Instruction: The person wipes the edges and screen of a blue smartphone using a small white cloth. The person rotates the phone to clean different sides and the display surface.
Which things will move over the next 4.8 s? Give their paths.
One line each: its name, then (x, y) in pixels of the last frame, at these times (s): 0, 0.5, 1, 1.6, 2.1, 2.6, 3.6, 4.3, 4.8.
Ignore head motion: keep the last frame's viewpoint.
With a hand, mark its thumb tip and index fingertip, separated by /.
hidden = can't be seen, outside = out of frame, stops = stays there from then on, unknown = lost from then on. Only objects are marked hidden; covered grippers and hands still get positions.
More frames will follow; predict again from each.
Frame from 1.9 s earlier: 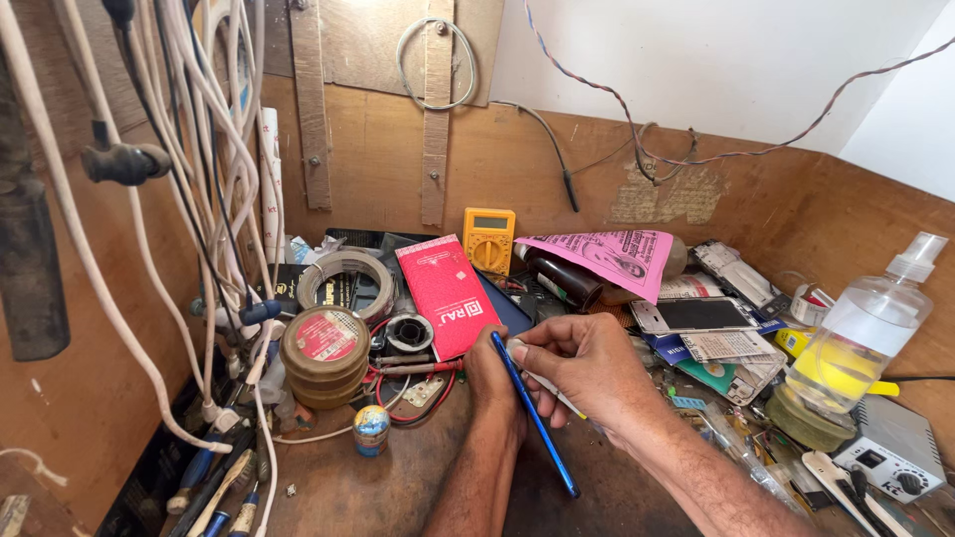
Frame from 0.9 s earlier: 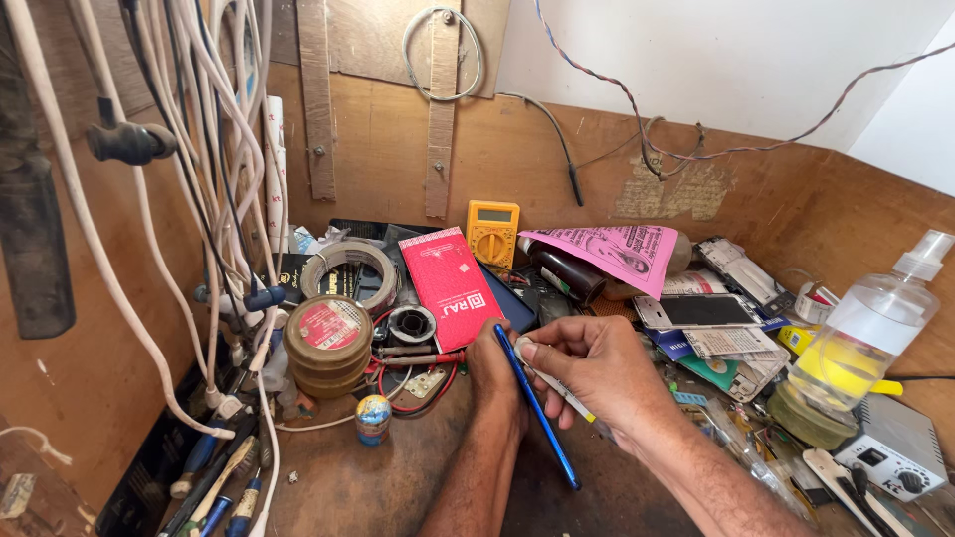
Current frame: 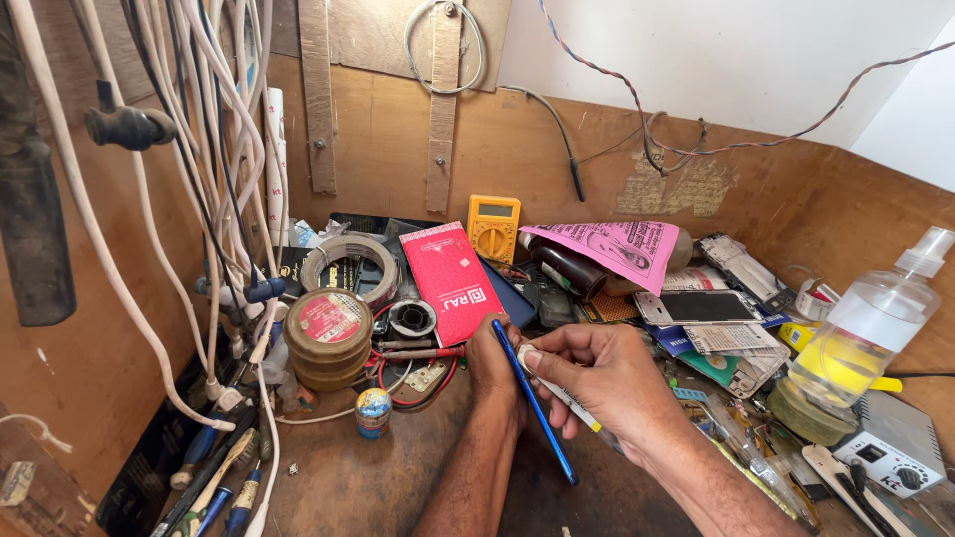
small white and yellow glue tube: (564, 395) (566, 400) (566, 408) (552, 397) (561, 402) (563, 405) (568, 401) (560, 410) (561, 423)
right hand: (526, 355)/(521, 364) (530, 362)/(529, 377) (533, 372)/(528, 375) (526, 360)/(522, 366) (523, 363)/(521, 375) (525, 369)/(524, 377) (530, 369)/(525, 371) (525, 370)/(518, 373) (523, 382)/(517, 386)

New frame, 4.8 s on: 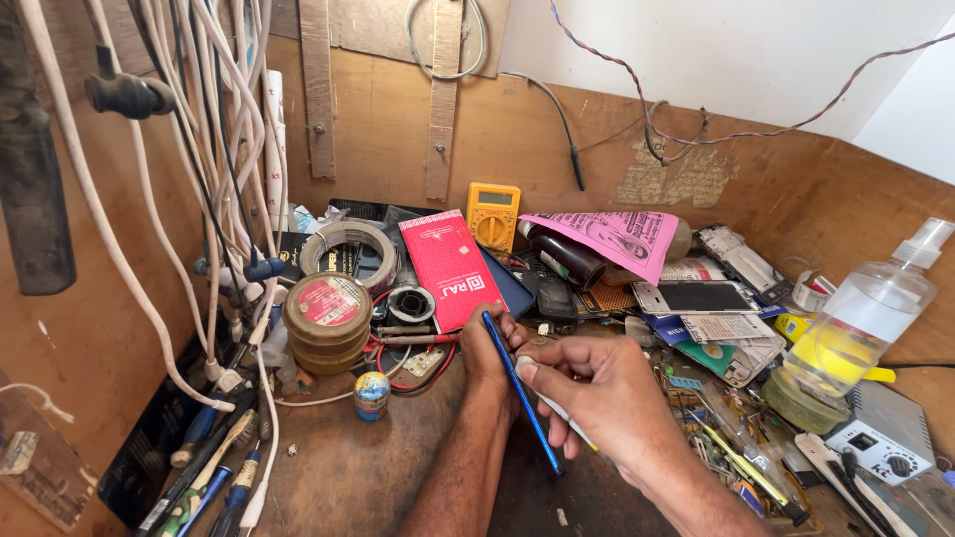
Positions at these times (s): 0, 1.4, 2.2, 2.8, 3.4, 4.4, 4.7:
blue smartphone: (522, 394) (522, 374) (515, 383) (518, 381) (514, 386) (530, 376) (532, 376)
small white and yellow glue tube: (560, 410) (577, 396) (552, 401) (558, 402) (557, 411) (568, 395) (571, 398)
left hand: (496, 304)/(501, 330) (498, 287)/(504, 314) (501, 291)/(507, 318) (494, 294)/(501, 320) (494, 295)/(501, 321) (496, 294)/(542, 309) (510, 280)/(537, 299)
right hand: (523, 369)/(516, 374) (541, 361)/(538, 367) (530, 370)/(520, 374) (536, 369)/(525, 369) (530, 379)/(520, 381) (544, 363)/(536, 363) (544, 363)/(545, 368)

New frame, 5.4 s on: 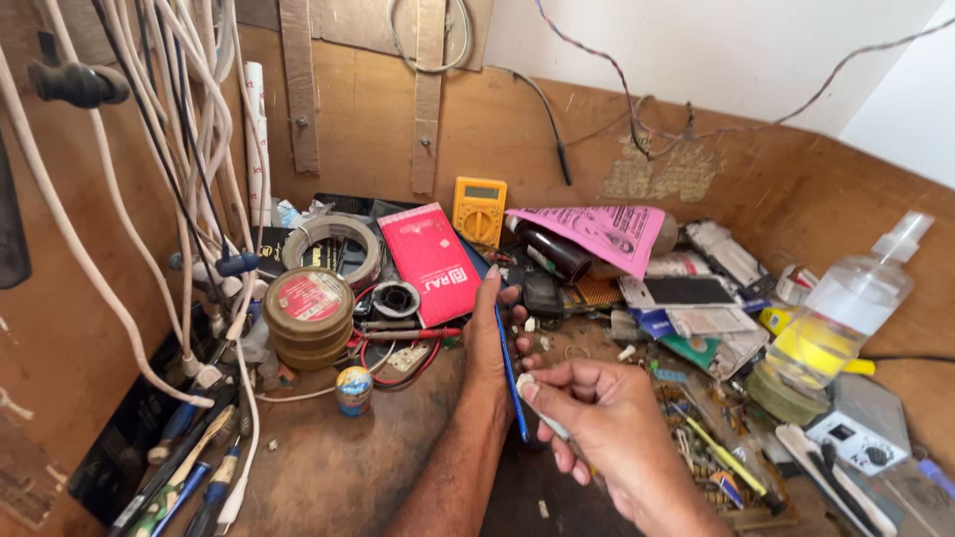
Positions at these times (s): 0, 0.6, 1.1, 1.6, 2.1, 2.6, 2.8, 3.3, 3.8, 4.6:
blue smartphone: (510, 370) (510, 371) (511, 361) (517, 359) (530, 356) (523, 360) (517, 360) (509, 350) (519, 350) (521, 336)
small white and yellow glue tube: (555, 425) (567, 423) (560, 415) (541, 384) (582, 409) (563, 397) (560, 403) (558, 424) (581, 405) (603, 459)
left hand: (489, 275)/(513, 294) (487, 274)/(509, 293) (472, 280)/(510, 295) (474, 277)/(508, 297) (495, 268)/(515, 303) (513, 275)/(527, 290) (501, 273)/(522, 286) (496, 272)/(515, 288) (497, 270)/(510, 281) (480, 268)/(504, 271)
right hand: (529, 387)/(526, 394) (525, 398)/(530, 386) (533, 377)/(531, 384) (536, 385)/(534, 379) (557, 371)/(554, 377) (537, 363)/(535, 369) (531, 371)/(532, 379) (528, 391)/(529, 396) (550, 382)/(552, 381) (596, 364)/(573, 400)

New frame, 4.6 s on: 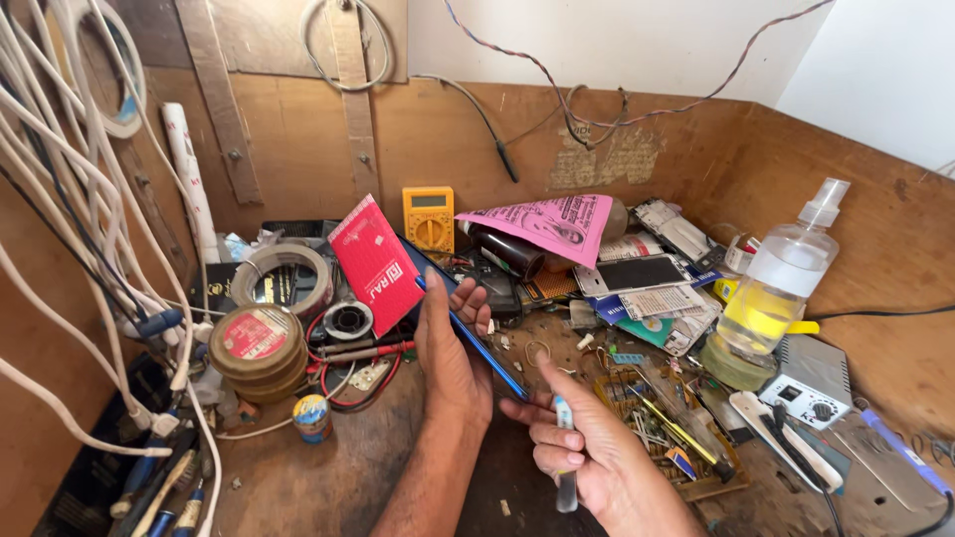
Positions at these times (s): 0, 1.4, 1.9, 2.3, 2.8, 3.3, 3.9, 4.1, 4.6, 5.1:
blue smartphone: (475, 343) (464, 362) (462, 355) (467, 318) (466, 317) (468, 318) (471, 315) stops
small white and yellow glue tube: (566, 452) (563, 407) (538, 380) (521, 331) (516, 317) (514, 313) hidden hidden hidden hidden
left hand: (425, 282)/(454, 281) (498, 373)/(455, 304) (503, 347)/(449, 292) (506, 321)/(458, 268) (507, 319)/(454, 273) (511, 317)/(460, 274) (510, 310)/(461, 274) (507, 308)/(461, 273) (504, 316)/(461, 274) (505, 323)/(467, 276)
right hand: (550, 361)/(535, 398) (539, 336)/(522, 347) (525, 335)/(520, 334) (521, 307)/(518, 299) (518, 303)/(513, 296) (512, 302)/(510, 294) (512, 293)/(513, 290) (510, 298)/(512, 293) (509, 290)/(508, 293) (519, 296)/(512, 289)

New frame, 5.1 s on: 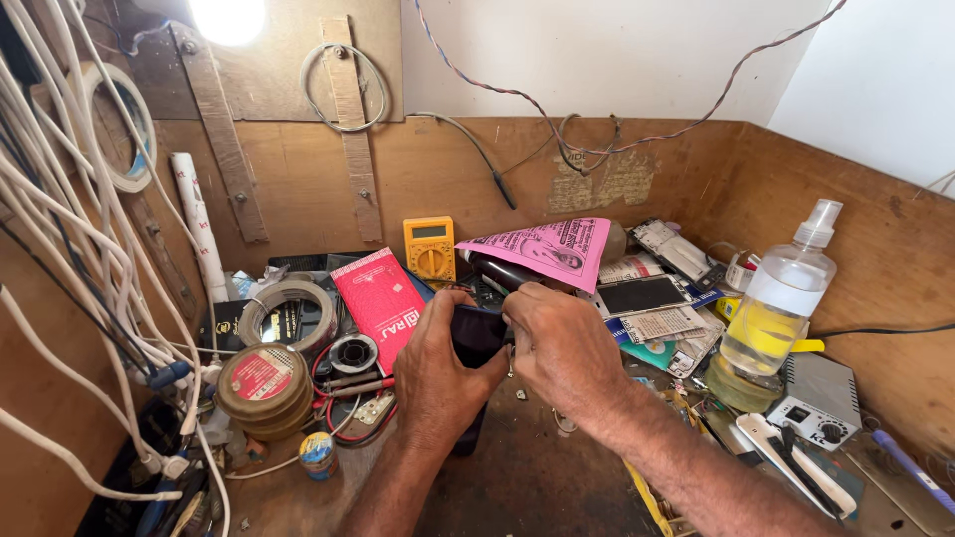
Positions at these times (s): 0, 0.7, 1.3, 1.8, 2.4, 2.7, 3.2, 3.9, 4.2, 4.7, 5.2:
blue smartphone: (477, 345) (480, 348) (481, 358) (477, 374) (482, 388) (485, 384) (486, 382) (489, 383) (492, 380) (497, 384) (501, 382)
small white and yellow glue tube: hidden hidden hidden (561, 361) (553, 372) (566, 375) (565, 378) (566, 380) hidden hidden hidden
left hand: (506, 349)/(466, 305) (502, 356)/(472, 307) (504, 378)/(463, 304) (508, 402)/(464, 315) (510, 415)/(465, 342) (511, 411)/(465, 333) (511, 408)/(467, 335) (510, 410)/(470, 332) (511, 411)/(468, 333) (518, 413)/(482, 340) (521, 411)/(487, 345)
right hand: (518, 324)/(510, 316) (521, 320)/(515, 317) (527, 344)/(529, 337) (550, 353)/(537, 336) (543, 368)/(526, 351) (537, 370)/(535, 348) (535, 375)/(534, 357) (536, 373)/(530, 355) (541, 363)/(540, 351) (537, 363)/(534, 354) (536, 366)/(531, 355)

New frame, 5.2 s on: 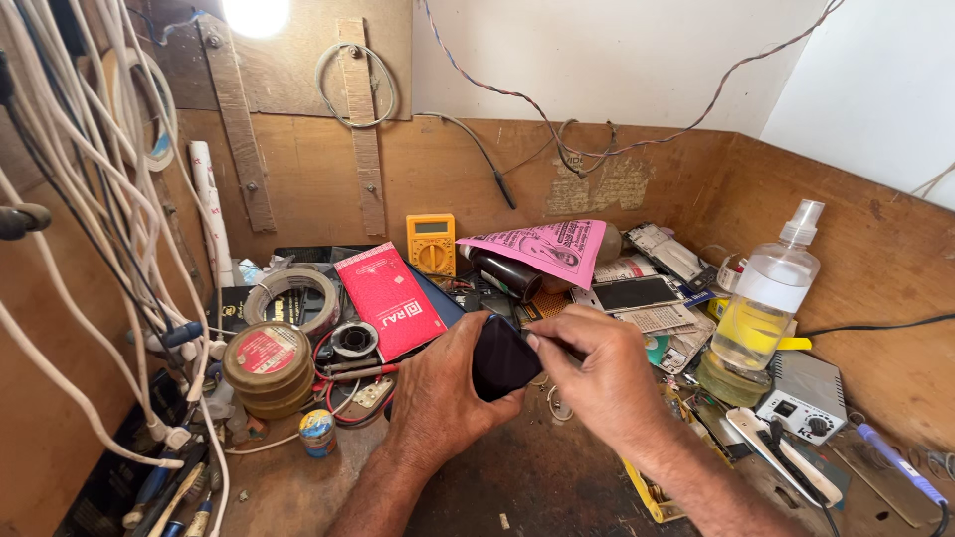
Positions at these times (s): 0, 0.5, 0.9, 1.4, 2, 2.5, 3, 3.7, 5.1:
blue smartphone: (500, 359) (500, 358) (508, 362) (504, 363) (502, 358) (502, 357) (498, 358) (506, 368) (503, 393)
small white and yellow glue tube: hidden hidden hidden hidden hidden hidden hidden (566, 348) (578, 373)
left hand: (518, 387)/(487, 324) (519, 389)/(492, 322) (522, 394)/(496, 323) (523, 388)/(497, 322) (518, 387)/(492, 320) (518, 389)/(490, 318) (520, 391)/(488, 312) (521, 403)/(504, 313) (504, 433)/(506, 370)
right hand: (533, 345)/(529, 334) (532, 350)/(528, 337) (539, 349)/(537, 344) (537, 354)/(529, 340) (534, 343)/(534, 335) (525, 328)/(523, 325) (520, 339)/(518, 327) (538, 343)/(540, 334) (552, 371)/(544, 363)

